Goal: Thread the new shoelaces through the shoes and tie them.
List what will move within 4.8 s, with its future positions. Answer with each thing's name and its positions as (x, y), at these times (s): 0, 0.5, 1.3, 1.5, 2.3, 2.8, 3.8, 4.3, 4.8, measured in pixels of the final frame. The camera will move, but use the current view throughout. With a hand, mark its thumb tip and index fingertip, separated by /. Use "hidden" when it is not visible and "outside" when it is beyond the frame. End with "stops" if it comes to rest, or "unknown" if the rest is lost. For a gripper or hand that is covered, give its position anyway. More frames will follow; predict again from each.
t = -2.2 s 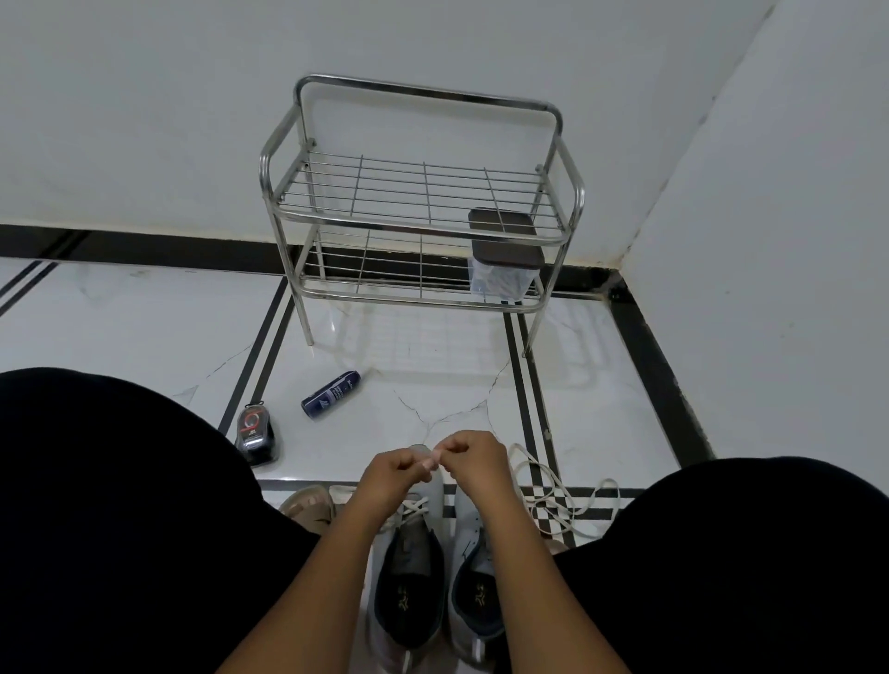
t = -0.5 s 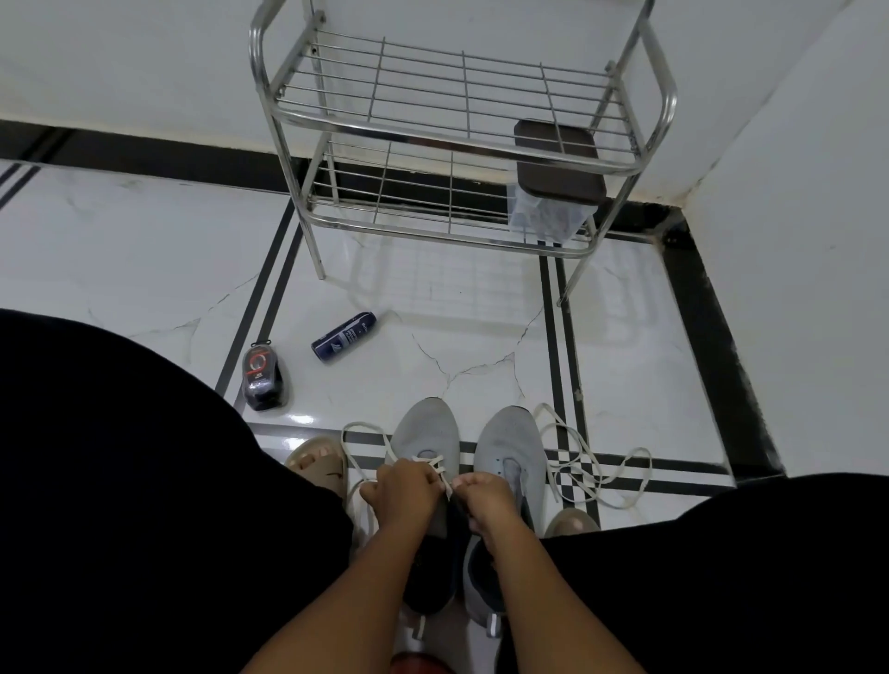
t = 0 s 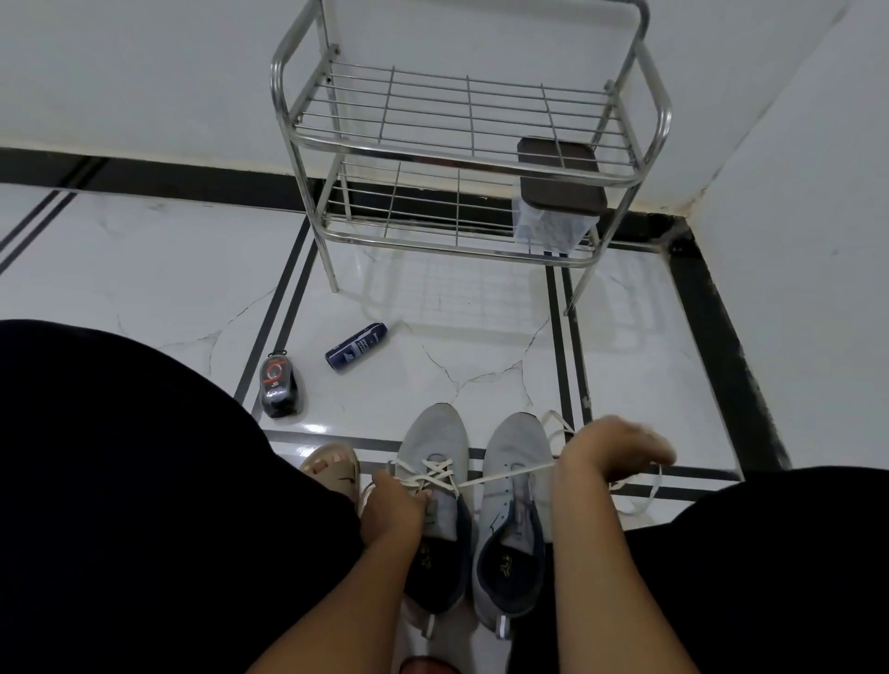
left hand: (427, 489)/(391, 483) (412, 499)/(401, 495) (395, 477)/(383, 478) (380, 457)/(350, 461) (398, 490)/(394, 494) (408, 492)/(410, 492) (309, 348)/(322, 361) (361, 450)/(370, 448) (403, 486)/(403, 486)
right hand: (633, 427)/(622, 427) (574, 479)/(570, 481) (478, 488)/(479, 491) (491, 457)/(492, 459) (426, 498)/(419, 509) (440, 487)/(436, 469) (466, 501)/(470, 504) (469, 501)/(470, 502) (474, 502)/(468, 500)

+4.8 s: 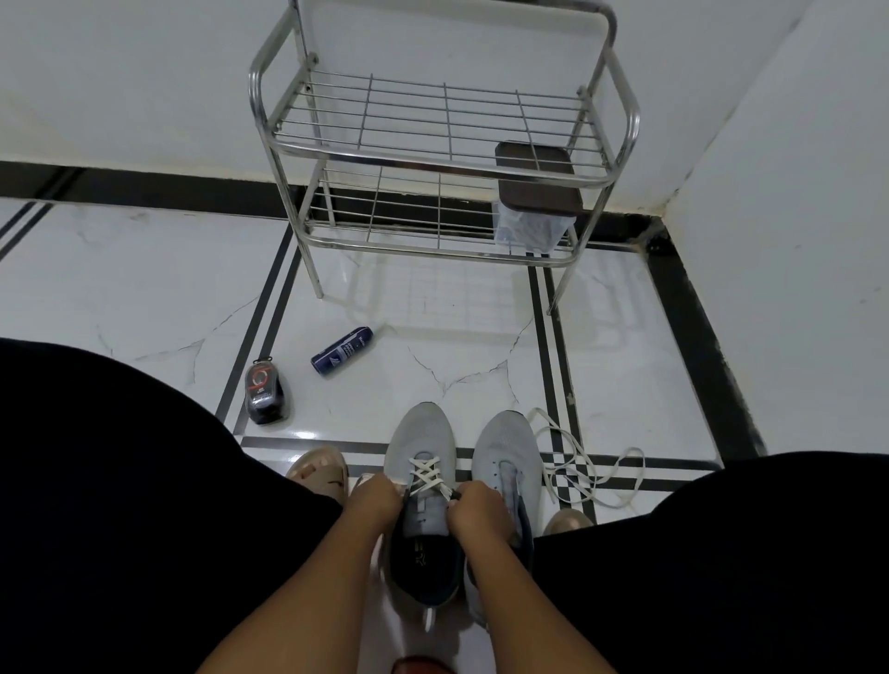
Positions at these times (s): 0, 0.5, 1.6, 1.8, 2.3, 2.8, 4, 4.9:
left hand: (391, 487)/(392, 488) (394, 449)/(401, 453) (373, 473)/(371, 470) (360, 453)/(358, 458) (443, 420)/(446, 427) (422, 485)/(433, 490) (433, 477)/(438, 476) (410, 490)/(387, 489)
right hand: (462, 500)/(455, 498) (446, 494)/(449, 503) (525, 398)/(525, 395) (512, 395)/(514, 390) (450, 416)/(448, 420) (451, 503)/(439, 499) (459, 502)/(453, 497) (572, 442)/(557, 431)

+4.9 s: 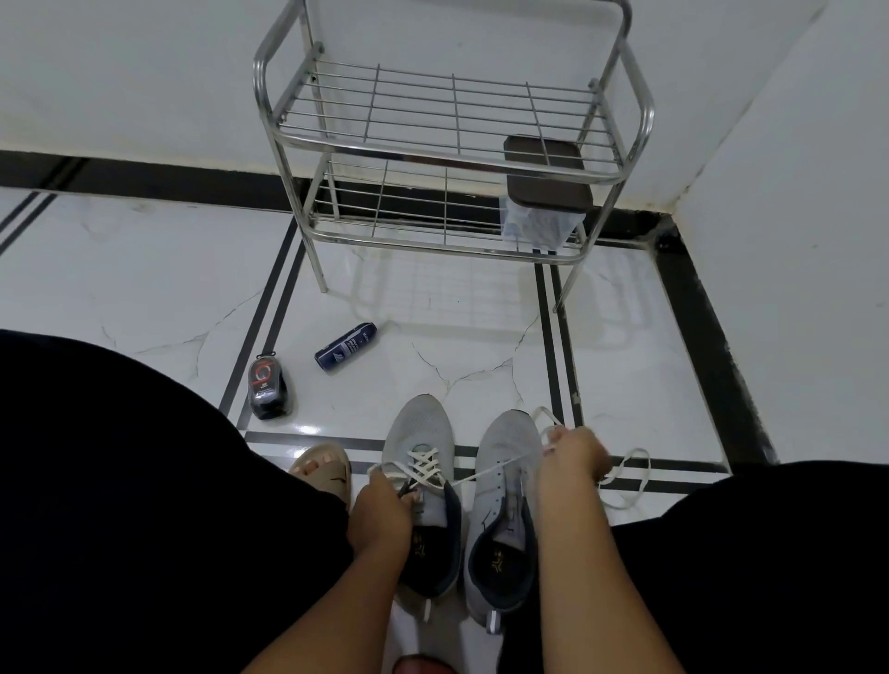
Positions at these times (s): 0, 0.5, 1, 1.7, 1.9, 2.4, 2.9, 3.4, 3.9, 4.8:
grey sneaker: (426, 504) (425, 506) (426, 503) (424, 501) (422, 501) (409, 505) (409, 504) (427, 501) (437, 486) (431, 483)
white shoelace: (424, 470) (425, 471) (424, 468) (429, 467) (423, 464) (425, 461) (426, 461) (430, 468) (443, 455) (436, 453)
left hand: (413, 489)/(390, 487) (400, 487)/(393, 491) (390, 485)/(399, 488) (400, 498)/(395, 494) (391, 499)/(395, 497) (391, 499)/(398, 499) (392, 493)/(400, 493) (397, 488)/(401, 498) (300, 404)/(309, 397) (384, 465)/(371, 444)
right hand: (578, 443)/(563, 432) (498, 479)/(494, 482) (457, 486)/(451, 495) (483, 416)/(475, 395) (433, 473)/(420, 486) (425, 497)/(415, 494) (421, 483)/(415, 498) (445, 512)/(458, 507) (471, 487)/(475, 483) (460, 487)/(464, 490)

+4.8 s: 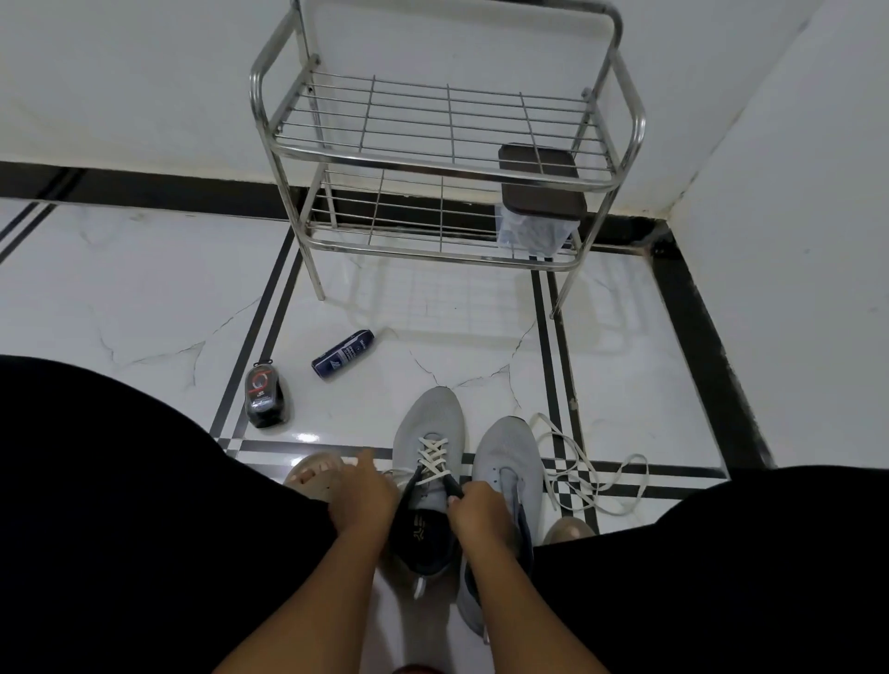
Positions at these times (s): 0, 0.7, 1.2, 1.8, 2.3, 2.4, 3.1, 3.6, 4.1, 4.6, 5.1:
grey sneaker: (428, 491) (424, 493) (424, 493) (424, 493) (424, 493) (424, 493) (424, 493) (429, 489) (440, 485) stops
left hand: (381, 473)/(368, 451) (431, 425)/(444, 427) (430, 396)/(449, 396) (374, 392)/(384, 382) (415, 398)/(424, 394) (398, 395)/(406, 392) (382, 426)/(380, 429) (430, 465)/(427, 474) (431, 479)/(434, 482) (430, 472)/(432, 477) (436, 470)/(437, 475)
right hand: (457, 494)/(460, 498) (441, 444)/(436, 454) (427, 422)/(410, 415) (439, 440)/(428, 443) (422, 427)/(417, 433) (433, 432)/(427, 439) (462, 442)/(451, 441) (443, 500)/(447, 499) (461, 498)/(444, 495) (459, 497)/(442, 493) (459, 488)/(451, 484)

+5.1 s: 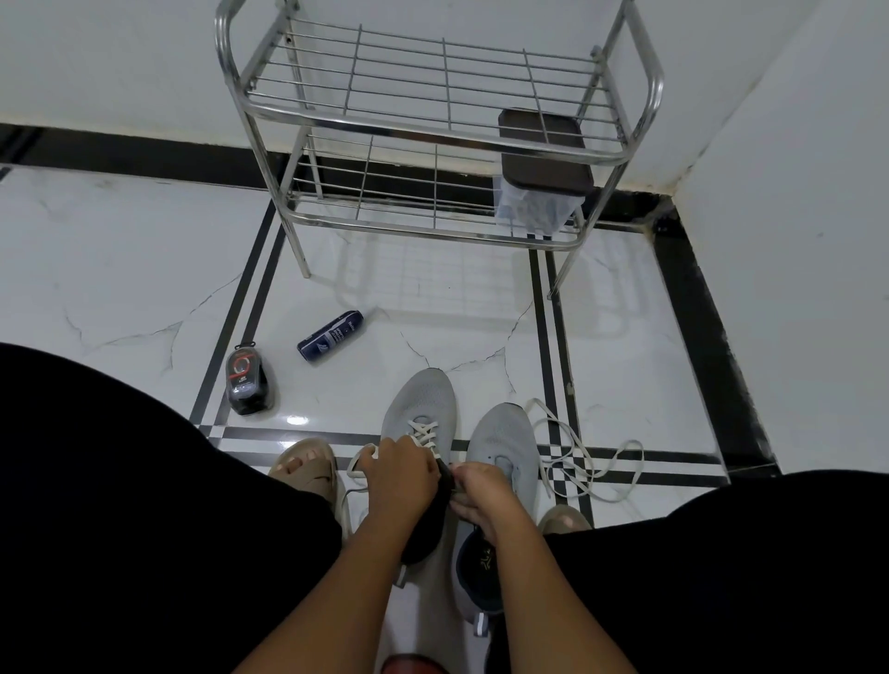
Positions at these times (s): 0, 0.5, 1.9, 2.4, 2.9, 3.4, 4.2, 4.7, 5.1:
grey sneaker: (439, 472) (418, 459) (418, 448) stops
white shoelace: (424, 436) (423, 438) (421, 440) (420, 464) (423, 446) (434, 422) (436, 397) stops
left hand: (429, 461)/(429, 465) (385, 485)/(358, 474) (390, 446)/(381, 452) (415, 348)/(390, 365) (433, 300)/(414, 282) (469, 289)/(457, 282) (487, 290)/(475, 290) (488, 287)/(486, 287) (488, 289)/(483, 292)
right hand: (453, 479)/(444, 474) (551, 430)/(543, 421) (459, 432)/(461, 434) (457, 355)/(443, 351) (476, 289)/(470, 290) (476, 277)/(474, 261) (480, 269)/(471, 263) (484, 258)/(474, 241) (484, 262)/(467, 262)

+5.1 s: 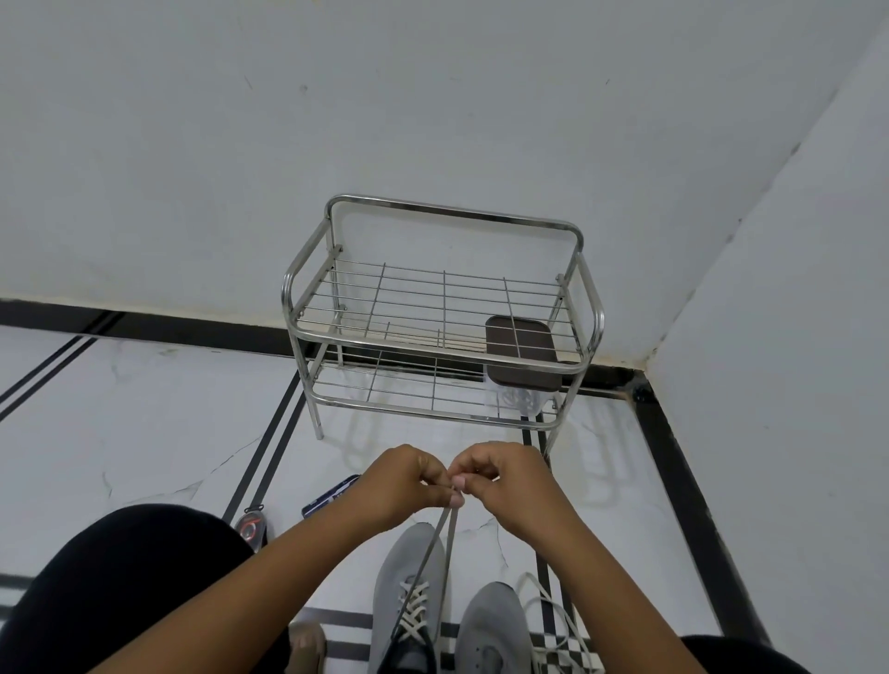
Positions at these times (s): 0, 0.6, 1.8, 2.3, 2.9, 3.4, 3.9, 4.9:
white shoelace: (414, 603) (410, 611) (406, 624) (407, 622) (406, 611) (409, 612) (408, 615) (394, 633)
left hand: (462, 497)/(459, 498) (458, 500)/(452, 501) (410, 499)/(431, 564) (365, 485)/(388, 490) (377, 614)/(382, 589) (361, 629)/(362, 632) (367, 595)/(365, 602) (367, 614)/(375, 612)
right hand: (459, 477)/(444, 478) (453, 533)/(453, 518) (447, 573)/(431, 571) (426, 576)/(414, 568) (472, 613)/(469, 579) (446, 639)/(453, 639) (455, 592)/(449, 599) (433, 612)/(430, 619)

